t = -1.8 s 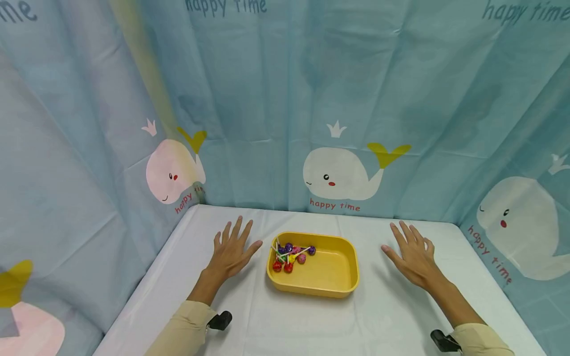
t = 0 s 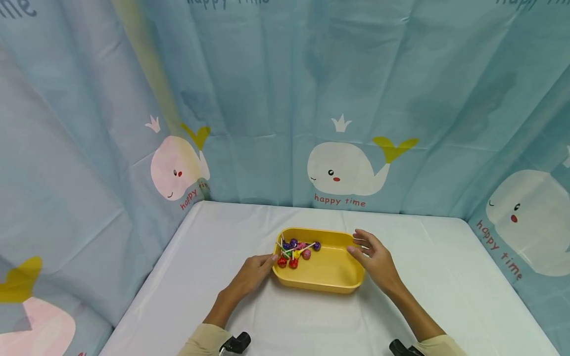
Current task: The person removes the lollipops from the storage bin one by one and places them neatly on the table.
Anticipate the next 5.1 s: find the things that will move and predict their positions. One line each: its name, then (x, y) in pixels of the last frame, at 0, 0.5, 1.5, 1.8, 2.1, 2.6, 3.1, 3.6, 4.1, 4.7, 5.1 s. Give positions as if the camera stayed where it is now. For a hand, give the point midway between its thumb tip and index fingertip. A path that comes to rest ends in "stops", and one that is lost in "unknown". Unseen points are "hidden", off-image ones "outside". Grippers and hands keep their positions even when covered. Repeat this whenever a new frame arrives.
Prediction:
purple lollipop: (316, 246) (316, 246) (316, 246) (315, 246) (316, 246) (315, 247) (316, 247) (319, 248) (325, 245) (329, 243) (337, 239)
right hand: (346, 240) (327, 242) (315, 242) (312, 243) (312, 246) (311, 249) (310, 252) (314, 251) (320, 249) (323, 244) (331, 240)

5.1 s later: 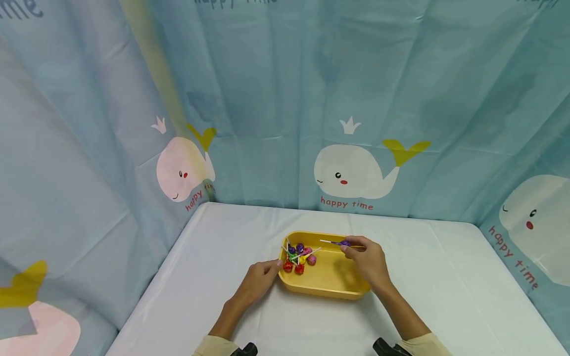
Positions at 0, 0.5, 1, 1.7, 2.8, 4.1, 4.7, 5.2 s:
purple lollipop: (345, 243) (359, 245) (369, 248) (379, 250) (403, 257) (407, 263) stops
right hand: (339, 245) (352, 246) (362, 247) (374, 250) (399, 258) (404, 265) (405, 262) (400, 253)

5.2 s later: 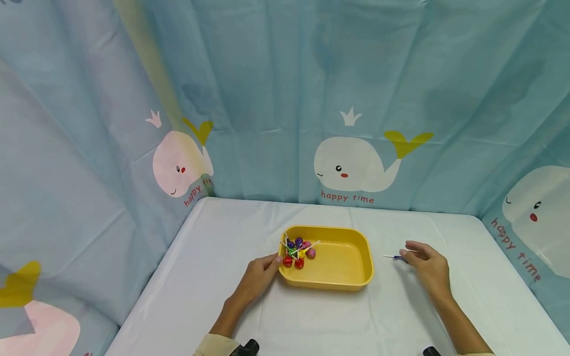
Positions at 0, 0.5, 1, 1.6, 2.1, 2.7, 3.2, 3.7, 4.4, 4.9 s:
right hand: (401, 247) (388, 243) (375, 244) (360, 247) (342, 248) (326, 246) (318, 246) (311, 248) (304, 253) (304, 256)

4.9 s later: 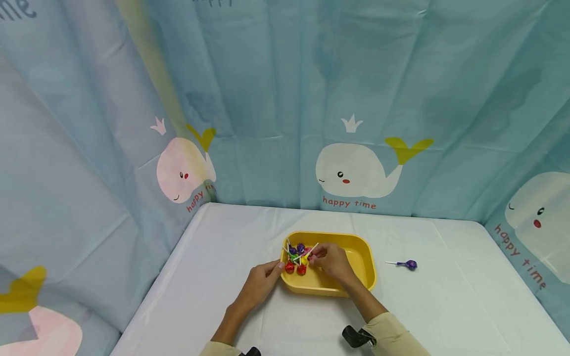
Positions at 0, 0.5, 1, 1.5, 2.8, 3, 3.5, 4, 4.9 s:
pink lollipop: (313, 258) (315, 257) (327, 255) (335, 255) (358, 254) (363, 254) (374, 257) (385, 260) (405, 268)
right hand: (306, 262) (311, 259) (320, 257) (328, 255) (352, 254) (357, 253) (367, 255) (379, 259) (399, 268)

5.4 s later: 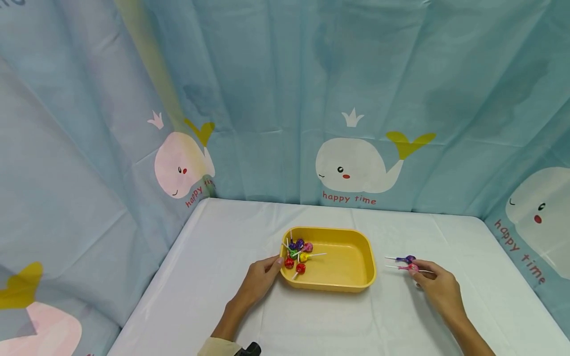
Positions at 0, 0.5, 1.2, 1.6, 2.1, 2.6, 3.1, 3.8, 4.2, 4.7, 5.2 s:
right hand: (408, 268) (412, 269) (413, 270) (413, 270) (412, 271) (413, 265) (407, 260) (392, 251) (378, 249) (362, 249) (347, 249)

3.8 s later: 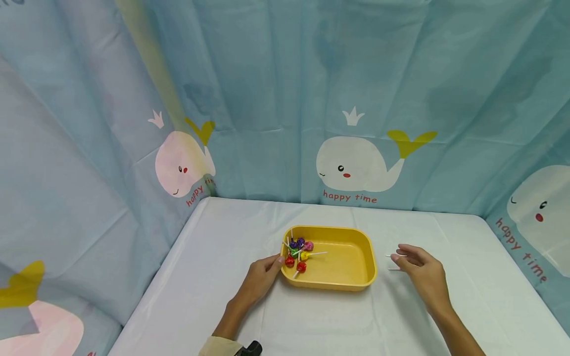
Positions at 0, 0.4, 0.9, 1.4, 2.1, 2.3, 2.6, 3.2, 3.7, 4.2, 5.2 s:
right hand: (392, 250) (379, 247) (362, 248) (347, 248) (329, 248) (326, 248) (320, 248) (310, 250) (304, 254) (301, 258) (304, 258)

